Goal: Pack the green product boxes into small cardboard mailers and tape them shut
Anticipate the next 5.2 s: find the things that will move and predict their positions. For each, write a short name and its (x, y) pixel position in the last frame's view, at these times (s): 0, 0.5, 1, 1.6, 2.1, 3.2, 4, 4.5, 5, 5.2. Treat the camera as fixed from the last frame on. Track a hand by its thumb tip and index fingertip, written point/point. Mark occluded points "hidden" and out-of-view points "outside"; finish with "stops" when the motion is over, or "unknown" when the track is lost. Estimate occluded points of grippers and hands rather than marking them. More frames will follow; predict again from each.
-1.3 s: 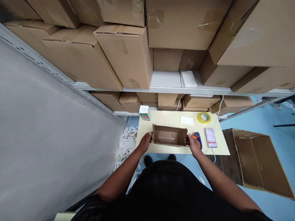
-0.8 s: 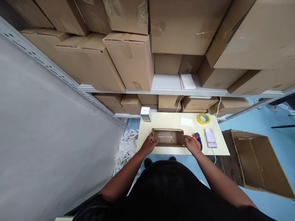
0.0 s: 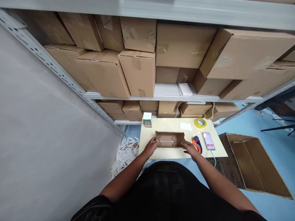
small brown cardboard mailer: (170, 140) (168, 144) (176, 152) outside outside hidden hidden hidden hidden hidden
left hand: (158, 140)/(158, 138) (151, 141)/(154, 143) (162, 162)/(163, 161) outside unknown
right hand: (182, 143)/(182, 142) (181, 145)/(182, 144) (187, 143)/(185, 143) (165, 188)/(162, 178) outside outside unknown

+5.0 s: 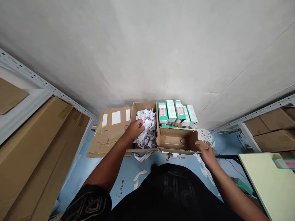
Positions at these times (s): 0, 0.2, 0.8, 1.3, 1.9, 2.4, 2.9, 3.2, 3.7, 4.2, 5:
small brown cardboard mailer: (178, 141) (177, 140) (178, 138) (211, 142) outside outside outside outside outside outside outside
green and white product box: (285, 163) (285, 163) (285, 163) (285, 163) (285, 163) (285, 163) (285, 163) (289, 154) outside outside outside
crumpled white paper filler: (145, 126) (152, 123) (171, 141) (199, 139) (288, 175) outside outside outside outside hidden hidden
left hand: (143, 127)/(142, 127) (145, 127)/(144, 126) (161, 136)/(166, 130) (191, 135)/(188, 127) (287, 165)/(282, 160) outside outside/(294, 160) outside outside outside (288, 164)/(283, 158)
right hand: (196, 143)/(194, 143) (195, 142)/(193, 142) (196, 141)/(195, 140) (232, 154)/(225, 153) outside outside outside outside outside outside outside

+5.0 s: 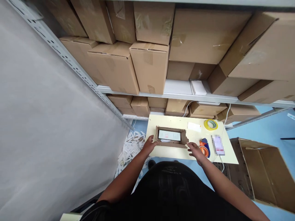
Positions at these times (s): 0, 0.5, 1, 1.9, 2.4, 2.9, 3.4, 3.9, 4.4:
small brown cardboard mailer: (170, 138) (172, 143) (169, 171) outside outside outside outside outside outside
green and white product box: (170, 135) (169, 140) (165, 169) outside outside outside outside outside outside
left hand: (158, 142)/(154, 136) (160, 146)/(159, 146) (158, 193)/(159, 192) unknown
right hand: (187, 143)/(188, 144) (184, 146)/(185, 145) (182, 162)/(181, 158) outside outside outside outside outside (182, 217)/(173, 192)

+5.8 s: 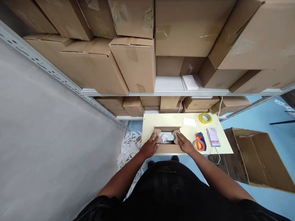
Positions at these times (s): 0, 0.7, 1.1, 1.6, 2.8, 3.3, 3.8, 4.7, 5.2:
orange and blue tape dispenser: (200, 142) (200, 142) (200, 142) (200, 142) (167, 137) (163, 138) (168, 137) stops
left hand: (158, 144)/(159, 136) (154, 135)/(156, 135) (160, 134)/(161, 135) (160, 140)/(162, 139) (157, 139)/(158, 141) (152, 137)/(152, 140) (149, 137)/(150, 140) (146, 133)/(147, 136) (146, 134)/(147, 138)
right hand: (178, 140)/(177, 133) (181, 141)/(179, 139) (178, 140)/(181, 133) (201, 143)/(205, 142) (171, 141)/(169, 133) (169, 143)/(165, 133) (172, 142)/(169, 133) stops

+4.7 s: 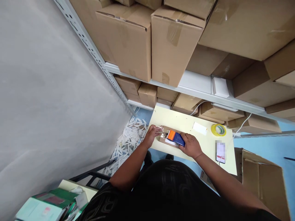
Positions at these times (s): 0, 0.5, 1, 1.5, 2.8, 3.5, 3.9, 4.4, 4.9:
small brown cardboard mailer: (169, 138) (169, 138) (169, 138) (169, 138) (173, 136) (177, 137) (177, 137) (178, 138) (175, 136)
orange and blue tape dispenser: (176, 138) (174, 137) (177, 138) (174, 136) (173, 136) (206, 146) (196, 146) (200, 154) (200, 149)
left hand: (156, 126)/(155, 130) (155, 127)/(154, 131) (158, 126)/(157, 130) (154, 128)/(154, 131) (167, 143)/(166, 128) (169, 143)/(167, 126) (170, 143)/(167, 127) (169, 144)/(167, 127) (163, 142)/(162, 133)
right hand: (180, 144)/(180, 134) (179, 143)/(179, 133) (182, 144)/(181, 134) (179, 143)/(178, 133) (178, 143)/(177, 130) (211, 152)/(208, 140) (196, 147)/(194, 142) (202, 156)/(200, 152) (202, 151)/(205, 149)

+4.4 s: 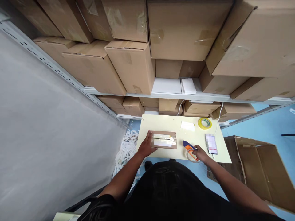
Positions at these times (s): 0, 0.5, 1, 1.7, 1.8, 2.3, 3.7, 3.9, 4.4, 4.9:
orange and blue tape dispenser: (190, 151) (190, 146) (189, 146) (189, 146) (189, 146) (189, 145) hidden (179, 163) (174, 161) hidden
left hand: (157, 148)/(152, 132) (152, 148)/(151, 139) (151, 147)/(152, 141) (152, 145)/(151, 139) (152, 145)/(151, 139) (157, 144)/(159, 144) (180, 137)/(180, 136) (178, 139)/(178, 137) (177, 136)/(179, 136) (157, 138)/(156, 129)
right hand: (193, 152)/(191, 149) (192, 147)/(195, 145) (175, 150)/(173, 144) (174, 144)/(173, 141) (173, 144)/(173, 141) (191, 147)/(195, 144) unknown

